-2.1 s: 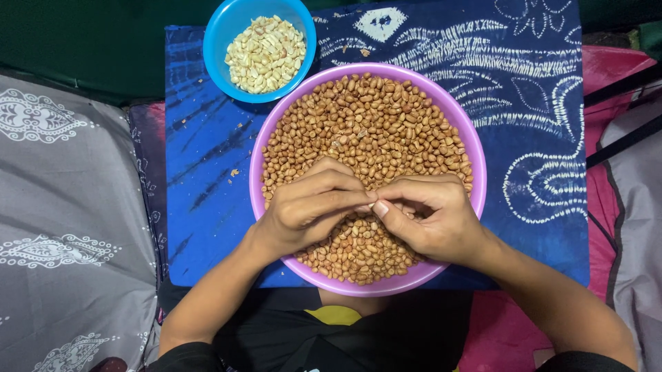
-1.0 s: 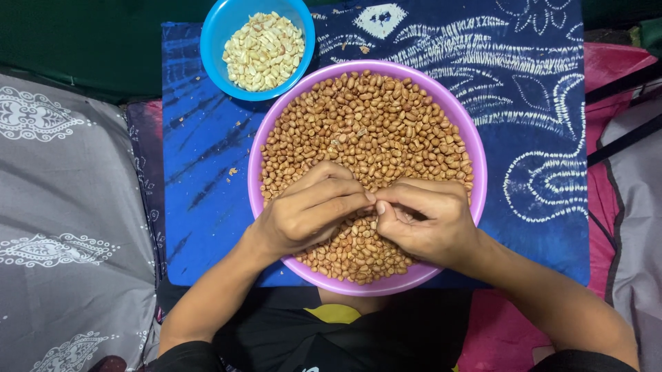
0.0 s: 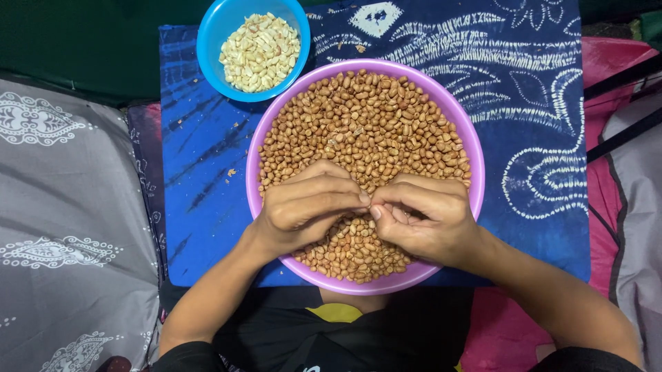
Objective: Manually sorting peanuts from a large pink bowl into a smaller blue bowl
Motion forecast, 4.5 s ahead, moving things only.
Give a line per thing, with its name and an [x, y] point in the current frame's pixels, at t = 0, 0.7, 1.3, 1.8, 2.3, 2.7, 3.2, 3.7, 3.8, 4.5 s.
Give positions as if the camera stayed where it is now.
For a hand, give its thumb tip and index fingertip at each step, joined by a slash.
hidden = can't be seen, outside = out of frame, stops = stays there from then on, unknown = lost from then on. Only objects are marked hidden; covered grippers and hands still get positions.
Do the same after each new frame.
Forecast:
peanut: [368, 200] [375, 202] [364, 204] [372, 205] [322, 194] [283, 186] [270, 184] [259, 182] [261, 180] [287, 205]
left hand: [358, 205]/[365, 209] [367, 216]/[376, 216] [357, 210]/[362, 207] [359, 216]/[368, 216] [339, 201]/[344, 195] [269, 192]/[275, 185] [223, 211]/[221, 212] [249, 195]/[252, 191] [252, 191]/[255, 190] [297, 212]/[292, 200]
right hand: [376, 203]/[371, 209] [380, 206]/[376, 214] [380, 201]/[385, 221] [378, 206]/[377, 210] [385, 182]/[385, 203] [298, 186]/[284, 173] [279, 174]/[295, 183] [291, 178]/[287, 173] [292, 177]/[288, 175] [314, 210]/[298, 204]

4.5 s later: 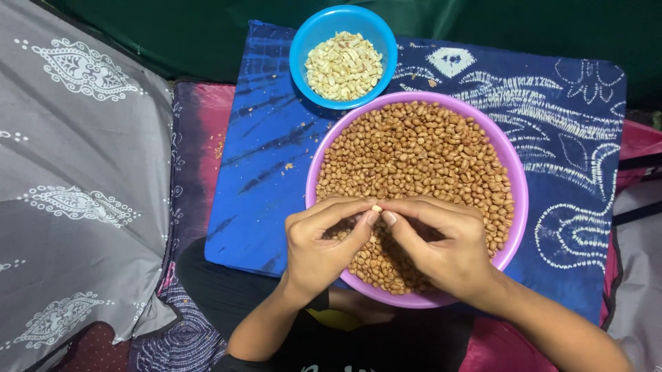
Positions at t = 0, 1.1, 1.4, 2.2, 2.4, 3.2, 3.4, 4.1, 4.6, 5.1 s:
peanut: [376, 209] [390, 221] [390, 221] [382, 198] [382, 210] hidden hidden hidden hidden hidden
left hand: [377, 217]/[377, 206] [388, 227]/[387, 225] [387, 225]/[385, 218] [371, 201]/[382, 197] [372, 210]/[379, 207] [359, 259]/[343, 289] outside/[428, 313] outside/[471, 318] [384, 350]/[409, 281] [401, 255]/[405, 235]
right hand: [388, 219]/[376, 210] [394, 223]/[395, 220] [408, 213]/[397, 219] [395, 196]/[383, 189] [396, 204]/[385, 202] [401, 263]/[417, 290] [445, 281]/[419, 240] [530, 324]/[540, 218] [450, 339]/[513, 288] [417, 247]/[441, 197]

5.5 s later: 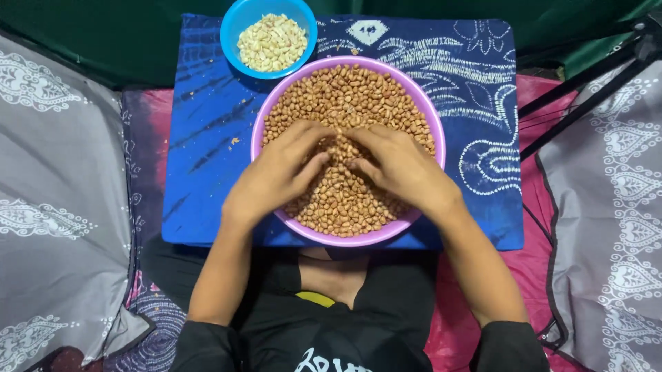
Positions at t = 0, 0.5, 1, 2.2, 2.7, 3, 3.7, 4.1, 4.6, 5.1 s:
left hand: [325, 158]/[333, 134] [320, 175]/[332, 149] [330, 160]/[345, 141] [329, 119]/[348, 120] [316, 125]/[332, 138] [320, 138]/[321, 148] [329, 161]/[324, 152] [334, 165]/[332, 156] [333, 162]/[330, 153] [336, 154]/[342, 148]
right hand: [359, 165]/[349, 135] [357, 165]/[354, 136] [366, 173]/[355, 149] [364, 163]/[359, 153] [394, 138]/[377, 149] [395, 142]/[378, 151] [366, 162]/[374, 144] [373, 161]/[363, 156] [377, 156]/[368, 142] [363, 154]/[356, 147]

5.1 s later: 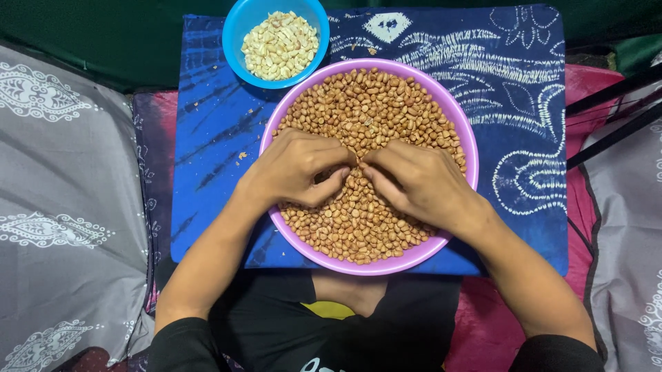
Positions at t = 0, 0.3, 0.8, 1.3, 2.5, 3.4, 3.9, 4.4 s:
peanut: [360, 163] [370, 164] [367, 165] [370, 165] [371, 174] stops
left hand: [343, 171]/[351, 163] [354, 166]/[367, 152] [356, 169]/[365, 159] [357, 172]/[367, 164] [355, 171]/[366, 168] [358, 176]/[369, 173] stops
right hand: [374, 171]/[366, 161] [382, 167]/[374, 155] [383, 171]/[372, 168] [389, 166]/[373, 164] [382, 171]/[379, 168] [380, 176]/[377, 171] [382, 171]/[379, 169] [383, 172]/[381, 170]

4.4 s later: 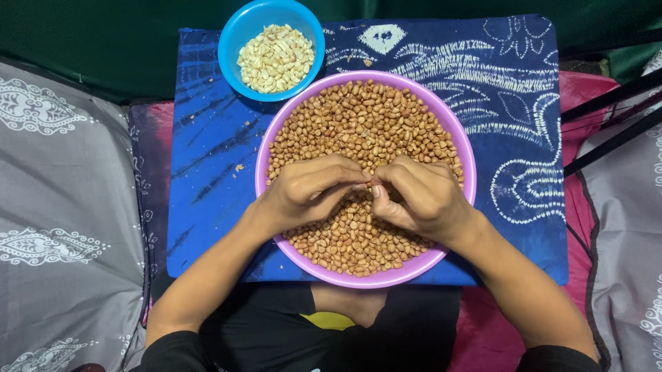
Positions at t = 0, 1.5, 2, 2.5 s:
left hand: [354, 183]/[364, 184] [360, 189]/[371, 184] [353, 179]/[366, 172] [355, 181]/[361, 163]

